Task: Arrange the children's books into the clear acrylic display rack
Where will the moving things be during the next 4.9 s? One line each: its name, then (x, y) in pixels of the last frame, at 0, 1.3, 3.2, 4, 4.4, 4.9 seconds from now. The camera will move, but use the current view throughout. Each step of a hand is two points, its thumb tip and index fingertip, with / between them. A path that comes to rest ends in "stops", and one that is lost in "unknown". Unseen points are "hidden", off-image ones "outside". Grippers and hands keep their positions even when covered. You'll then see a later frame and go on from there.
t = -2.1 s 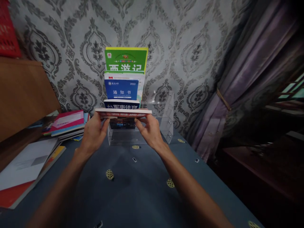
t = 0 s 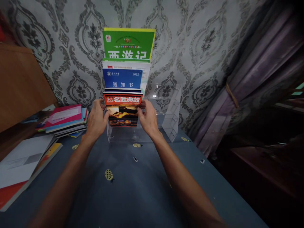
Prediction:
white booklet with gray line pattern: (24, 160) (24, 160) (24, 160) (26, 159) (19, 166) (12, 168)
left hand: (109, 111)/(106, 103) (106, 110)/(109, 102) (58, 107)/(60, 102) (40, 166)/(32, 166) (18, 182)/(21, 181) (10, 176)/(8, 181)
right hand: (139, 110)/(136, 105) (138, 109)/(135, 104) (99, 157)/(95, 159) stops

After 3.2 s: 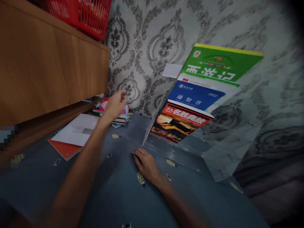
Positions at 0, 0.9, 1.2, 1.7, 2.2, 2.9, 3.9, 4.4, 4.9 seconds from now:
white booklet with gray line pattern: (78, 130) (82, 128) (79, 132) (75, 132) (74, 134) (75, 144) (130, 178) stops
left hand: (123, 99)/(124, 95) (89, 139)/(84, 136) (77, 145)/(77, 144) (76, 139)/(71, 141) (85, 142)/(78, 139) (83, 154)/(87, 143) (126, 193)/(129, 188) (133, 176)/(137, 166) (115, 170)/(115, 158)
right hand: (134, 155)/(129, 155) (133, 156)/(128, 155) (133, 156)/(128, 155) (133, 156)/(128, 155) (133, 156)/(128, 155) (134, 156)/(130, 154) (134, 174)/(132, 160) (141, 178)/(140, 162) (142, 179)/(141, 163)

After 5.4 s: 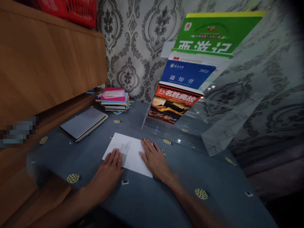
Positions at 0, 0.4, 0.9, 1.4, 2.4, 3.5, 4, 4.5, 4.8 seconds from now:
white booklet with gray line pattern: (129, 154) (128, 154) (128, 153) (129, 152) (130, 152) (132, 168) (133, 172) (154, 177) (161, 152)
left hand: (119, 166)/(122, 154) (127, 177)/(141, 168) (126, 172)/(140, 167) (131, 168)/(142, 164) (130, 168)/(139, 165) (119, 182)/(136, 174) unknown
right hand: (140, 152)/(140, 141) (140, 153)/(140, 142) (144, 179)/(141, 161) (146, 184)/(140, 171) (146, 179)/(144, 157) (143, 210)/(140, 188) (148, 202)/(142, 188) (192, 197)/(163, 181) (171, 169)/(161, 160)

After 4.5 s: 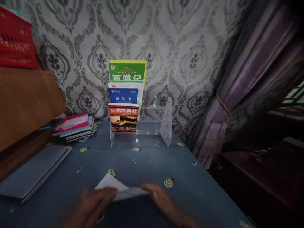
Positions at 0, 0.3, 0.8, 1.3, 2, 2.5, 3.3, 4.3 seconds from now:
white booklet with gray line pattern: (121, 190) (120, 162) (109, 172) (118, 185) (120, 182) (121, 183) (130, 191) (130, 192)
left hand: (105, 197)/(115, 187) (110, 157)/(114, 162) (100, 155)/(99, 154) (99, 165)/(102, 163) (110, 177)/(113, 165) (111, 177)/(111, 168) (117, 178)/(120, 168) (116, 179)/(121, 170)
right hand: (148, 189)/(133, 189) (129, 174)/(125, 169) (124, 170)/(122, 175) (124, 164)/(125, 169) (112, 187)/(116, 164) (134, 177)/(134, 165) (123, 169)/(123, 158) (133, 178)/(134, 163)

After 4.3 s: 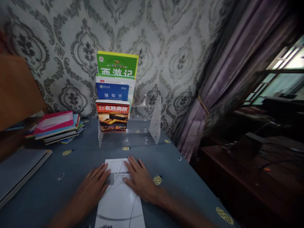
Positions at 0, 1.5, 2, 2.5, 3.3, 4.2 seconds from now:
white booklet with gray line pattern: (120, 195) (117, 169) (114, 165) (115, 166) (122, 164) (125, 160)
left hand: (105, 183)/(110, 172) (111, 153)/(107, 157) (106, 144)/(105, 145) (108, 149)/(106, 149) (119, 93)/(113, 95) (117, 85)/(112, 92)
right hand: (123, 180)/(124, 164) (129, 167)/(127, 155) (133, 178)/(120, 177) (135, 173)/(123, 169) (139, 167)/(130, 165) (142, 159)/(133, 156)

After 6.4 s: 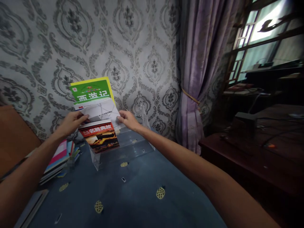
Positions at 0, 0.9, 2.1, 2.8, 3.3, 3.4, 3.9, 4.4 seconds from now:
white booklet with gray line pattern: (100, 114) (96, 113) (96, 114) (96, 114) (94, 115) stops
left hand: (91, 116)/(89, 120) (82, 117)/(78, 120) (80, 121)/(83, 122) (81, 121)/(83, 124) (72, 115)/(75, 110) (72, 113)/(78, 110) (75, 108)/(79, 111) (83, 108)/(83, 109)
right hand: (117, 117)/(117, 120) (114, 121)/(112, 122) (115, 122)/(112, 123) (115, 122)/(112, 123) (110, 113)/(109, 110) (108, 111)/(106, 106) (106, 111)/(101, 109) (105, 114)/(101, 114)

